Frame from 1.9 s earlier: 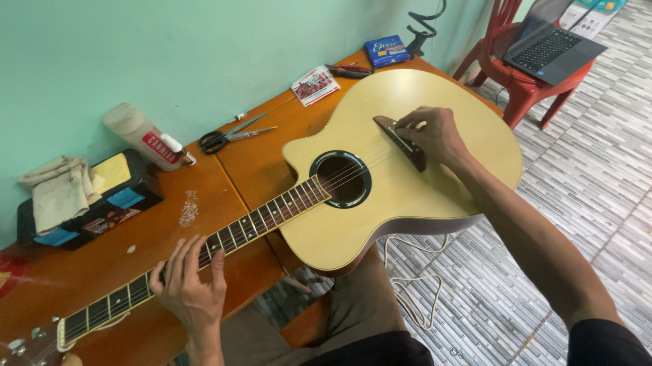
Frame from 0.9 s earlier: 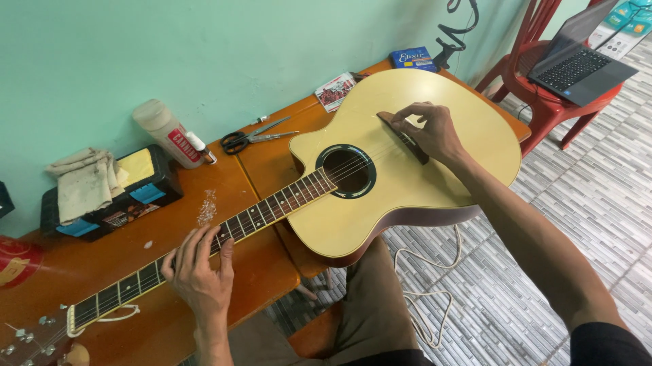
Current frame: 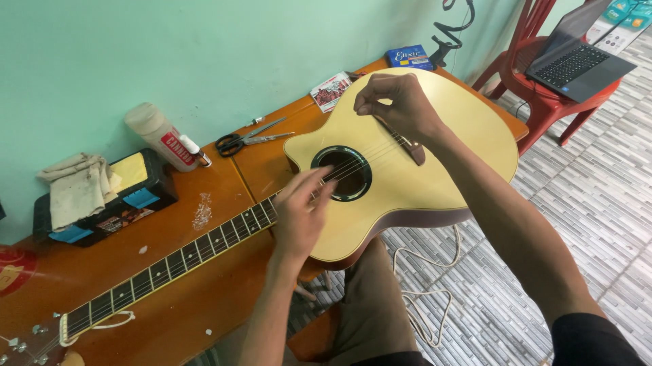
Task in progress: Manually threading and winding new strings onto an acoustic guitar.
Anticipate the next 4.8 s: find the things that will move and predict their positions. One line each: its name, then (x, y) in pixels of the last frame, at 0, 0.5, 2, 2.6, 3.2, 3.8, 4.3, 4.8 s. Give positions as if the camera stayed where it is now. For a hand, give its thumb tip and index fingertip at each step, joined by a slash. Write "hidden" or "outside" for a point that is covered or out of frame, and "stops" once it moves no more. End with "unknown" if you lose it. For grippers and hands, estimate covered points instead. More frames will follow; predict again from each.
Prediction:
thin metal guitar string: (354, 111) (385, 111) (290, 116) (260, 153) (209, 191) (164, 243) (211, 222) (231, 216)
left hand: (333, 185)/(334, 171) (369, 111)/(384, 108) (253, 128)/(273, 139) (84, 176)/(109, 183) (4, 227)/(43, 219) (46, 261)/(69, 251) (115, 256)/(132, 261) (126, 258)/(136, 270)
right hand: (356, 111)/(355, 106) (402, 110)/(401, 105) (394, 121)/(396, 116) (397, 115)/(396, 117) (254, 182)/(250, 183) (175, 241)/(169, 235) (39, 300)/(46, 301) (38, 294)/(30, 290)

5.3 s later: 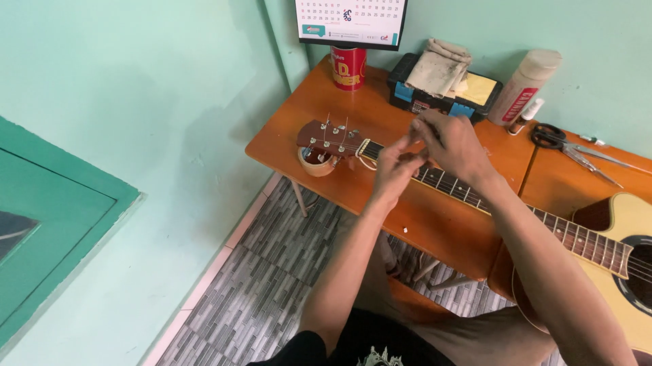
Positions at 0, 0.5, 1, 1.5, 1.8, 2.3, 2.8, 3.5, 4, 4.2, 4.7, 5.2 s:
cream acoustic guitar: (585, 242) (585, 242) (585, 242) (585, 242) (547, 224) (551, 222) (552, 223) (553, 226) (552, 225) (550, 223) (551, 228) (571, 239)
thin metal guitar string: (545, 205) (426, 165) (407, 165) (360, 183) (361, 182) (361, 180) hidden hidden hidden hidden hidden (369, 190)
roll of tan tape: (318, 160) (318, 160) (318, 160) (318, 160) (324, 154) (327, 152) (331, 151) (329, 149) (329, 153) (330, 151) (333, 148) (334, 143)
left hand: (429, 154)/(430, 133) (374, 123)/(385, 117) (366, 149)/(377, 145) (343, 166)/(352, 160) (345, 162)/(356, 157) (347, 164)/(356, 163) (347, 169)/(349, 176) (319, 151)/(327, 157) (316, 137)/(318, 132) (313, 139)/(317, 132) (306, 145)/(305, 130) (258, 139)/(256, 125)
right hand: (412, 122)/(414, 134) (423, 159)/(418, 158) (397, 176)/(389, 146) (403, 172)/(392, 142) (405, 172)/(395, 141) (410, 172)/(400, 140) (411, 168)/(402, 138) (406, 170)/(400, 139) (406, 172)/(400, 140) (403, 167)/(401, 136) (406, 175)/(402, 146) (408, 168)/(404, 155)

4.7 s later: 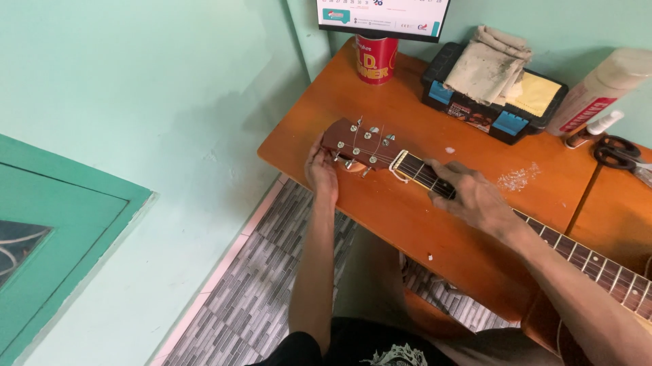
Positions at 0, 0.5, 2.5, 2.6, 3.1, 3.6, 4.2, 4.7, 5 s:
cream acoustic guitar: (605, 270) (632, 292) stops
thin metal guitar string: hidden (390, 194) (390, 194) (390, 194) outside outside (554, 194) (493, 155) (437, 145)
left hand: (323, 152)/(322, 135) (268, 155)/(266, 139) unknown
right hand: (436, 203)/(433, 166) (440, 200)/(436, 184) outside outside outside outside (642, 216)/(631, 225) (533, 171)/(522, 163) (463, 165)/(460, 154)

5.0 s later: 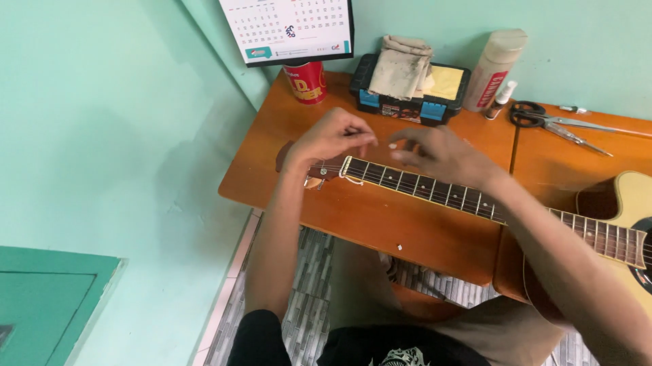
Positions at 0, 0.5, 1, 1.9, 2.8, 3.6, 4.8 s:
thin metal guitar string: (387, 143) (364, 145) (346, 146) (355, 151) (334, 152) stops
left hand: (373, 140)/(372, 148) (354, 144)/(355, 151) (337, 148)/(340, 155) (297, 141)/(303, 138) (307, 152)/(308, 152) (312, 154)/(310, 145) (312, 155)/(313, 146)
right hand: (397, 155)/(394, 145) (366, 147)/(365, 149) (340, 148)/(342, 151) (358, 152)/(353, 148) (336, 156)/(330, 152) (332, 154)/(329, 153) (330, 155)/(323, 154)

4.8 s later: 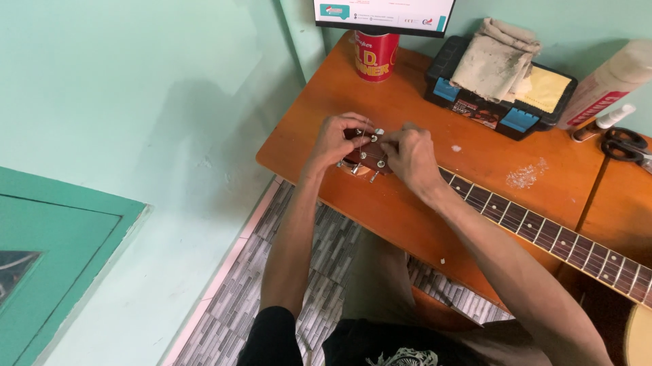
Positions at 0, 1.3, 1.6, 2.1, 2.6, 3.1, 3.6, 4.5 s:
thin metal guitar string: (384, 141) (378, 138) (380, 137) (381, 135) (378, 132) stops
right hand: (388, 146)/(381, 142) (381, 143)/(380, 136) (382, 142)/(376, 135) (382, 143)/(375, 131) (379, 141)/(374, 121) (377, 141)/(373, 127) (381, 142)/(373, 122) (381, 142)/(375, 121)

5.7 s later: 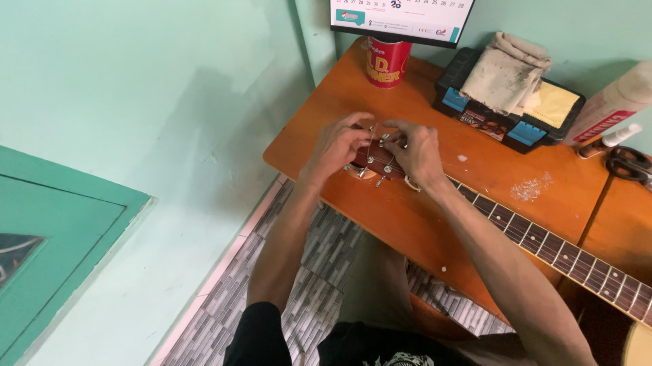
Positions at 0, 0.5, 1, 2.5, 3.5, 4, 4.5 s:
thin metal guitar string: (384, 138) (384, 138) (384, 138) (385, 137) (443, 163) (472, 186) (481, 197)
left hand: (367, 142)/(370, 144) (357, 148)/(366, 135) (352, 136)/(358, 134) (380, 138)/(380, 134) (357, 138)/(375, 135) (360, 133)/(370, 133) (366, 133)/(371, 137)
right hand: (387, 146)/(383, 125) (388, 146)/(384, 126) (389, 145)/(384, 125) (387, 146)/(382, 129) (593, 208)/(582, 191) outside outside

